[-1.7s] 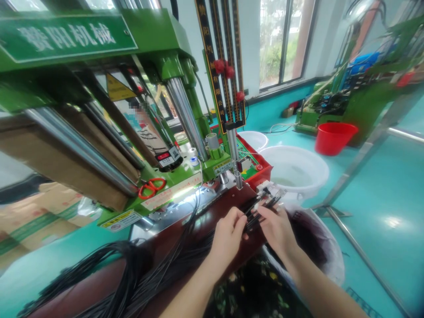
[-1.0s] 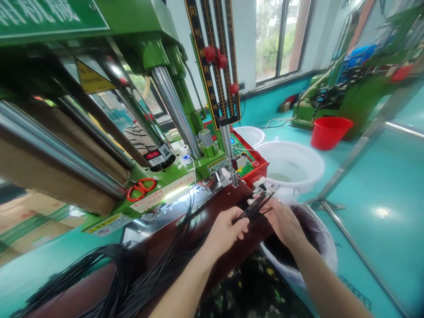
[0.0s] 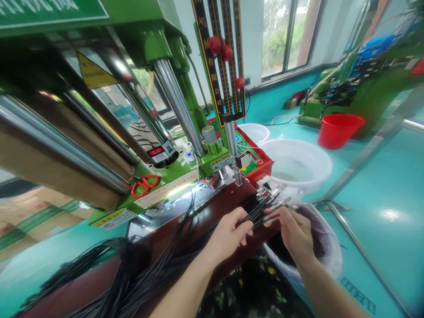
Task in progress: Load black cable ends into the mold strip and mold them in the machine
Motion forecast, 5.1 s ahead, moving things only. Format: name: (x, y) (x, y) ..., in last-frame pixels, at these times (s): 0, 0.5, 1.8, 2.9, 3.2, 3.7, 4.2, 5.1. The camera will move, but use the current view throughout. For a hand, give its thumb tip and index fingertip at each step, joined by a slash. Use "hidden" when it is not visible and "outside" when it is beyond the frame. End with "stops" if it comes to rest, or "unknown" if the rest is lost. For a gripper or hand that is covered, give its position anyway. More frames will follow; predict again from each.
bunch of black cables with metal plugs: (257, 215) (253, 234) (219, 234) (234, 238) (233, 238) (212, 234) (226, 237) (223, 236)
left hand: (253, 222)/(248, 229) (252, 250)/(250, 257) (220, 228)/(226, 234) (243, 235)/(243, 241) (241, 235)/(241, 241) (218, 225)/(224, 230) (234, 231)/(233, 241) (228, 229)/(226, 240)

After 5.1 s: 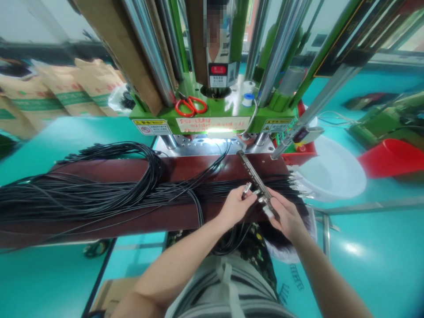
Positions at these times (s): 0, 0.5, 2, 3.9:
long metal mold strip: (255, 178) (254, 180) (251, 183) (249, 185)
left hand: (257, 194)/(249, 201) (250, 187)/(246, 194) (249, 188)/(244, 200) (234, 176)/(232, 186)

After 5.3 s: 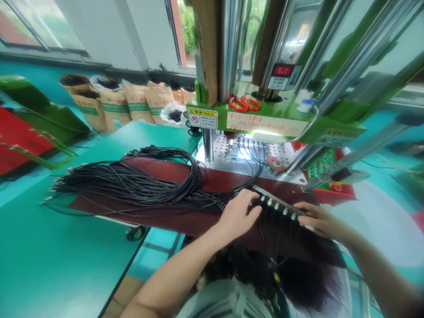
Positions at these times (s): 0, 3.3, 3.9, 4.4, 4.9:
bunch of black cables with metal plugs: (273, 215) (261, 199) stops
long metal mold strip: (277, 201) hidden (257, 186) stops
long metal mold strip: hidden hidden (253, 163) (259, 169) (259, 175)
bunch of black cables with molded ends: (254, 157) (269, 161) (259, 220) (168, 167) (155, 151)
left hand: (259, 207)/(261, 197) (271, 156)/(282, 162) (268, 204)/(267, 212) (189, 167)/(185, 185) (162, 147)/(160, 150)
right hand: (296, 215)/(291, 211) (278, 137)/(274, 140) (279, 159)/(280, 162) (283, 165)/(283, 166) (284, 180)/(281, 176)

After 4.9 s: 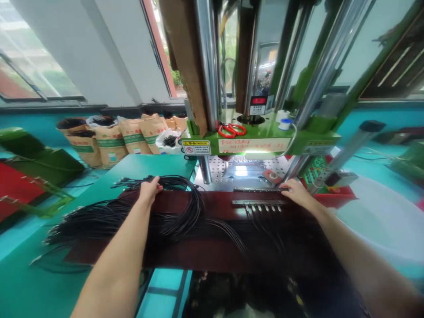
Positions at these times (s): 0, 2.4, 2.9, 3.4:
bunch of black cables with metal plugs: (264, 216) (253, 180) (252, 177) (252, 176)
long metal mold strip: (258, 202) (253, 171) (250, 171) (250, 168)
left hand: (160, 177)/(158, 181) (239, 170)/(235, 169) (233, 170)/(235, 167) (243, 168)/(240, 167)
right hand: (283, 191)/(279, 188) (259, 164)/(260, 163) (260, 166)/(260, 169) (257, 168)/(254, 166)

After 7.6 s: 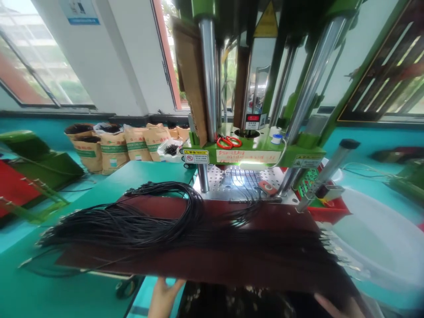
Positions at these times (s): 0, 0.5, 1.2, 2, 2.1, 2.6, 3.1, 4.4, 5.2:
bunch of black cables with metal plugs: hidden hidden hidden hidden hidden (295, 244) (300, 237) (352, 266) (327, 243)
left hand: (185, 270)/(177, 263) (184, 268)/(177, 264) (177, 278)/(169, 275) (180, 281)/(171, 271) (180, 296)/(170, 282) (261, 261)/(262, 231) (257, 230)/(256, 230) (346, 285)/(335, 286) (357, 258)/(341, 260)

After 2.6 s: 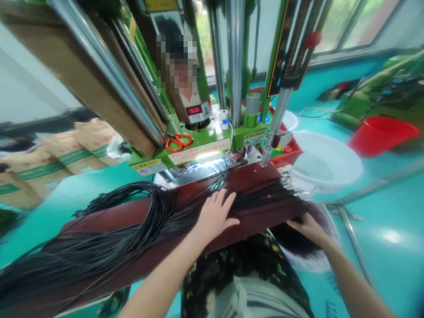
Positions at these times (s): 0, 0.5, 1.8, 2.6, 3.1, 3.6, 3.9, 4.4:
bunch of black cables with metal plugs: (265, 192) (267, 186) (304, 193) (287, 182) (291, 182) (294, 183) (296, 186) (298, 192)
left hand: (237, 219)/(233, 195) (227, 196)/(227, 196) (297, 212)/(290, 215) (304, 187)/(293, 194) (300, 184)/(296, 191) (311, 175)/(307, 185) (313, 184)/(304, 198) (321, 184)/(315, 201)
right hand: (288, 218)/(286, 209) (297, 215)/(298, 196) (289, 195)/(277, 182) (329, 175)/(314, 174) (320, 176)/(312, 175) (322, 179)/(315, 175) (322, 182)/(317, 174) (317, 182)/(310, 176)

